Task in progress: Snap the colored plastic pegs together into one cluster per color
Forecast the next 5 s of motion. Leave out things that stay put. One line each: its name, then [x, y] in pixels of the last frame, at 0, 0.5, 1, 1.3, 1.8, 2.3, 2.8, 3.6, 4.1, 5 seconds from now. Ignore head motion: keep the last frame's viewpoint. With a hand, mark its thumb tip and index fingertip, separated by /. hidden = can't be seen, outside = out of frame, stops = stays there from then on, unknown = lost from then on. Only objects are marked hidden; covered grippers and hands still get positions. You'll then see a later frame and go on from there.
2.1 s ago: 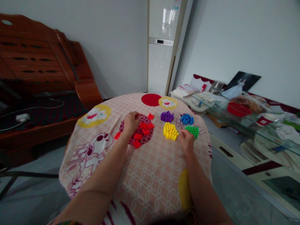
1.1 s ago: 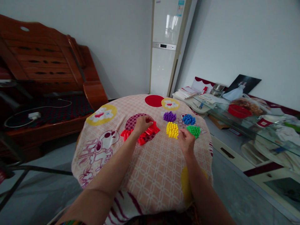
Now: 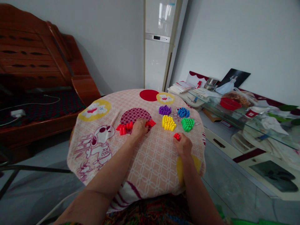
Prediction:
left hand: [147, 126]/[148, 124] [152, 127]/[154, 124] [166, 139]/[167, 134] [167, 138]/[170, 136] [173, 138]/[176, 132] [143, 122]/[140, 120] [166, 135]/[166, 132] [173, 141]/[171, 132] [135, 123]/[130, 122] [162, 135]/[164, 131]
right hand: [175, 138]/[177, 136] [175, 138]/[176, 137] [175, 137]/[177, 136] [179, 134]/[177, 136] stops

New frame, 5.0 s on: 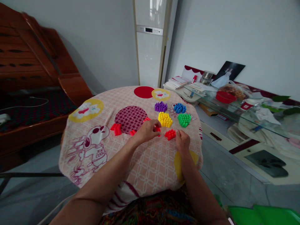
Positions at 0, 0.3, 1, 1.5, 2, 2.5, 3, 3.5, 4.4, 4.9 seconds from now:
red peg block: [147, 119] [147, 119] [147, 119] [148, 120] [155, 120] [164, 127] hidden hidden hidden hidden
left hand: [158, 132]/[160, 129] [166, 139]/[167, 136] [158, 132]/[161, 126] [147, 121]/[146, 120] [155, 123]/[159, 117] [164, 129]/[167, 126] [167, 130]/[170, 128] [124, 118]/[121, 114] [161, 129]/[161, 127] [175, 139]/[174, 140]

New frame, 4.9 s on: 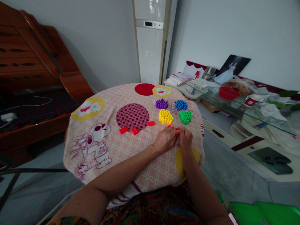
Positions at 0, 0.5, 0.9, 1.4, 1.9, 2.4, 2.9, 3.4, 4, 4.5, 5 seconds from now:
red peg block: [135, 131] [135, 131] [135, 131] [135, 131] [135, 131] [135, 131] [153, 129] [166, 138] hidden hidden hidden
red peg block: [151, 123] [152, 124] [153, 124] [157, 128] [163, 130] hidden hidden hidden hidden hidden hidden
left hand: [176, 136]/[176, 137] [160, 123]/[160, 121] [154, 125]/[156, 123] [159, 131]/[160, 129] [163, 134]/[166, 127] [142, 126]/[142, 121] [151, 130]/[153, 128] [164, 136]/[167, 137] [167, 139]/[167, 133] [167, 139]/[165, 133] unknown

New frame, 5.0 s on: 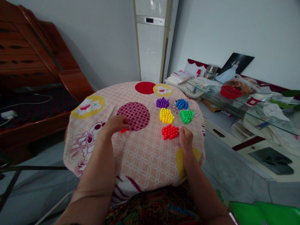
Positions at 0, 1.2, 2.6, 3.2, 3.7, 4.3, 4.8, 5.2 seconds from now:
yellow peg cluster: [166, 116] [166, 116] [166, 116] [145, 102] [144, 105] hidden hidden hidden
green peg cluster: [187, 116] [187, 116] hidden [142, 124] [143, 125] hidden hidden hidden
blue peg cluster: [182, 104] [182, 104] [182, 104] [182, 104] [182, 105] [146, 112] hidden hidden
purple peg cluster: [163, 103] [163, 103] [163, 103] [163, 103] [163, 103] [148, 96] [147, 99] [147, 99]
red peg cluster: [170, 132] [170, 132] [172, 129] [132, 125] [133, 130] hidden hidden hidden

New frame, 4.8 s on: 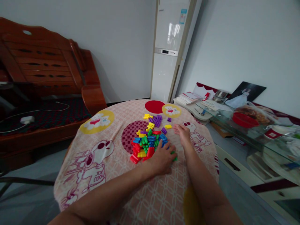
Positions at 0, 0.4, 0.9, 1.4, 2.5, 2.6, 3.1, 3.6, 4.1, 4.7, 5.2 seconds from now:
yellow peg block: [168, 126] [168, 126] [168, 126] [168, 126] [158, 128] [160, 128] [170, 124] [169, 123] [170, 121] [169, 124] [169, 125]
yellow peg block: hidden hidden [144, 116] [144, 116] [144, 116] [144, 116] [145, 117] [160, 123] [162, 119] [169, 119] [168, 125]
left hand: [173, 166]/[177, 154] [139, 133]/[146, 128] [126, 124]/[127, 121] [129, 124]/[128, 120] [137, 114]/[140, 112] [141, 116]/[143, 111] [142, 114]/[145, 112] [158, 122]/[162, 121] [160, 120]/[161, 118] [160, 120]/[162, 116] [158, 119]/[161, 116]
right hand: [177, 125]/[174, 125] [170, 120]/[172, 117] [146, 126]/[144, 127] [166, 135]/[166, 129] [157, 130]/[160, 130] [161, 130]/[160, 130] [171, 126]/[168, 124] [171, 123]/[169, 120] [165, 119]/[162, 117] [169, 121]/[168, 117] [170, 120]/[170, 118]

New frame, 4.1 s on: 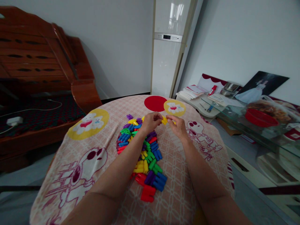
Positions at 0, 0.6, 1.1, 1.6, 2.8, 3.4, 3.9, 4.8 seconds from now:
yellow peg block: [164, 120] [172, 119] [171, 126] hidden hidden hidden hidden hidden
yellow peg block: [133, 122] [133, 122] [133, 122] [133, 122] [133, 122] [133, 122] [133, 122] [144, 118]
left hand: [161, 121]/[163, 120] [162, 121]/[165, 117] [159, 121]/[163, 116] [138, 108]/[138, 106] [165, 128]/[164, 125] [165, 131]/[165, 129] [165, 132]/[166, 132] [135, 122]/[133, 120]
right hand: [168, 120]/[164, 117] [173, 122]/[171, 117] [174, 120]/[173, 118] [170, 125]/[170, 123] [174, 119]/[171, 125] stops

